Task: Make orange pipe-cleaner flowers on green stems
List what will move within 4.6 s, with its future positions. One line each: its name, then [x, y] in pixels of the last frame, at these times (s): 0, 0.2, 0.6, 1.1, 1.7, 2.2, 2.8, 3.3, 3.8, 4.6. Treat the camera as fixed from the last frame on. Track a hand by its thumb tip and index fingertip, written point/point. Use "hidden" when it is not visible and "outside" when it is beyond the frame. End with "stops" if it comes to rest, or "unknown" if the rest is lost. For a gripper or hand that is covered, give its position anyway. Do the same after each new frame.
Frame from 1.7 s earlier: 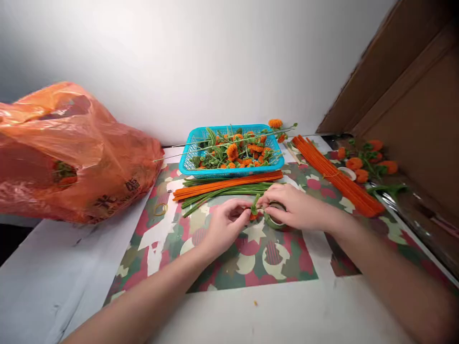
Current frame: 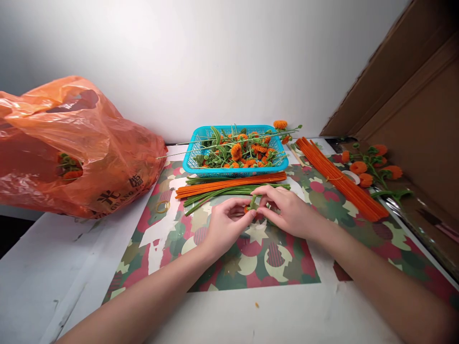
left hand: [258, 211]/[255, 204] [257, 211]/[254, 204] [256, 209]/[254, 205] [254, 206]/[252, 209] [252, 207]/[250, 212] [254, 208]/[248, 209] [255, 206]/[244, 208] [255, 205]/[250, 209] [252, 202]/[244, 204] [254, 210]/[250, 214]
right hand: [260, 207]/[252, 197] [261, 207]/[248, 189] [260, 205]/[245, 194] [257, 206]/[254, 201] [258, 204]/[256, 209] [258, 206]/[258, 212] [257, 206]/[252, 209] [256, 206]/[256, 208] stops

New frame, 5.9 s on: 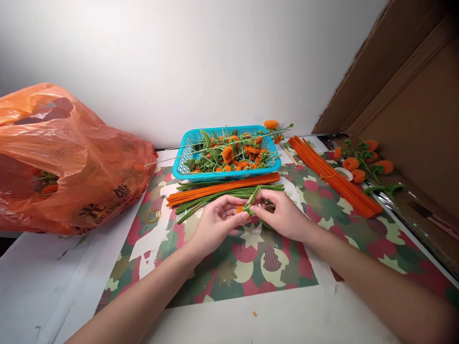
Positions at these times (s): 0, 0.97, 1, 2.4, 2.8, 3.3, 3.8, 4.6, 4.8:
orange pipe-cleaner flower with green stem: [246, 210] [247, 211] [247, 212] [247, 214] [243, 223] [244, 216] [244, 224] [242, 226] [242, 219]
left hand: [251, 213]/[244, 206] [247, 209]/[245, 205] [246, 208]/[245, 205] [247, 218]/[248, 219] [249, 217]/[246, 224] [255, 222]/[251, 214] [250, 211]/[250, 222] [249, 219]/[250, 227] [247, 206]/[250, 213]
right hand: [251, 207]/[251, 210] [251, 204]/[253, 210] [251, 205]/[253, 211] [251, 210]/[251, 217] [251, 213]/[248, 217] [253, 208]/[250, 213] [250, 207]/[251, 213] [253, 215]/[249, 221] [251, 211]/[250, 216]

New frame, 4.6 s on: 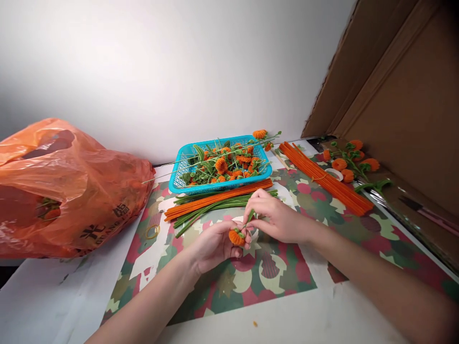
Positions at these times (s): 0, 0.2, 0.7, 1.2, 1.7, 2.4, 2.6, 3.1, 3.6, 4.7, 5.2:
orange pipe-cleaner flower with green stem: [238, 235] [238, 228] [238, 225] [246, 218] [240, 221] [237, 224] [241, 231] [239, 228] [237, 245] [236, 253] [234, 231]
left hand: [244, 227]/[246, 235] [241, 215]/[246, 221] [240, 227]/[244, 220] [239, 228]/[248, 228] [241, 223]/[244, 228] [247, 224]/[246, 227] [243, 222]/[245, 232] [232, 207]/[245, 220] [246, 233]/[244, 246] [246, 241]/[241, 249] [241, 222]/[243, 229]
right hand: [248, 223]/[244, 229] [246, 219]/[246, 224] [245, 219]/[248, 226] [248, 223]/[251, 231] [246, 219]/[250, 228] [246, 218]/[246, 221] [247, 220]/[241, 220] [248, 214]/[245, 215] [244, 224]/[244, 225] [244, 229]/[243, 230] [245, 219]/[240, 217]

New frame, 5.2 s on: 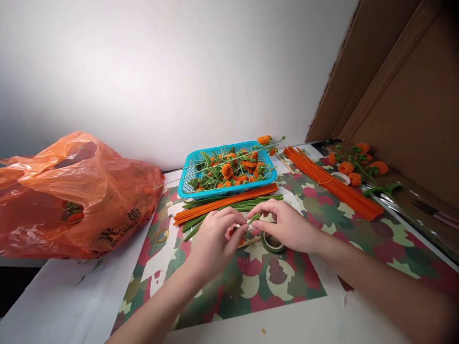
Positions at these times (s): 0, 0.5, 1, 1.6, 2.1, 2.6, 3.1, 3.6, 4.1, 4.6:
orange pipe-cleaner flower with green stem: [241, 235] [247, 261] [243, 246] [241, 237] [235, 260] [233, 249] [240, 250] [236, 254] [229, 235] [231, 236]
left hand: [247, 226]/[250, 233] [256, 244]/[253, 255] [252, 228]/[253, 241] [252, 229]/[248, 240] [250, 242]/[247, 259] [248, 233]/[243, 246] [252, 234]/[247, 235] [243, 233]/[242, 244] [246, 228]/[242, 241] [249, 231]/[244, 242]
right hand: [252, 223]/[246, 222] [252, 233]/[253, 234] [250, 224]/[247, 225] [248, 225]/[247, 227] [245, 233]/[247, 240] [247, 229]/[243, 231] [249, 223]/[250, 228] stops

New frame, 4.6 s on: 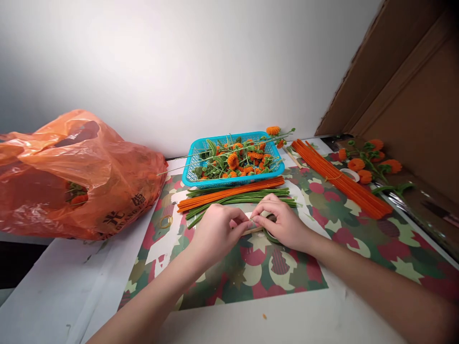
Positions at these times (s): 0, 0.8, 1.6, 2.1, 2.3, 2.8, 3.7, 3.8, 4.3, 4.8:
orange pipe-cleaner flower with green stem: [235, 226] [232, 252] [223, 261] [234, 241] [238, 233] [246, 217] [252, 193] [252, 194] [248, 207] [250, 212]
left hand: [254, 222]/[247, 232] [254, 226]/[245, 244] [252, 234]/[242, 246] [246, 215]/[241, 224] [244, 202]/[241, 213] [247, 180]/[247, 197] [224, 176]/[228, 179] [236, 186]/[235, 179] [245, 202]/[238, 205] [246, 201]/[239, 206]
right hand: [253, 217]/[252, 221] [252, 222]/[248, 226] [250, 232]/[255, 240] [253, 215]/[254, 223] [253, 208]/[254, 216] [254, 226]/[246, 225] [246, 201]/[241, 183] [246, 203]/[242, 184] [248, 205]/[232, 200] [250, 204]/[239, 202]

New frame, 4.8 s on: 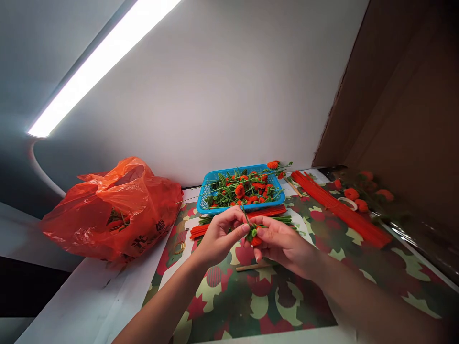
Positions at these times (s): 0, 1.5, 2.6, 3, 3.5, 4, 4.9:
orange pipe-cleaner flower with green stem: [255, 236] [257, 224] [256, 218] [257, 221] [253, 221] [254, 220] [258, 231]
left hand: [251, 226]/[246, 231] [253, 232]/[253, 225] [250, 223]/[251, 226] [252, 228]/[254, 232] [252, 225]/[249, 234] [253, 223]/[248, 235] [256, 222]/[251, 230]
right hand: [254, 229]/[246, 228] [258, 222]/[250, 218] [262, 221]/[259, 213] [263, 222]/[266, 236] [257, 224]/[264, 241] [260, 226]/[268, 241] [260, 221]/[256, 227]

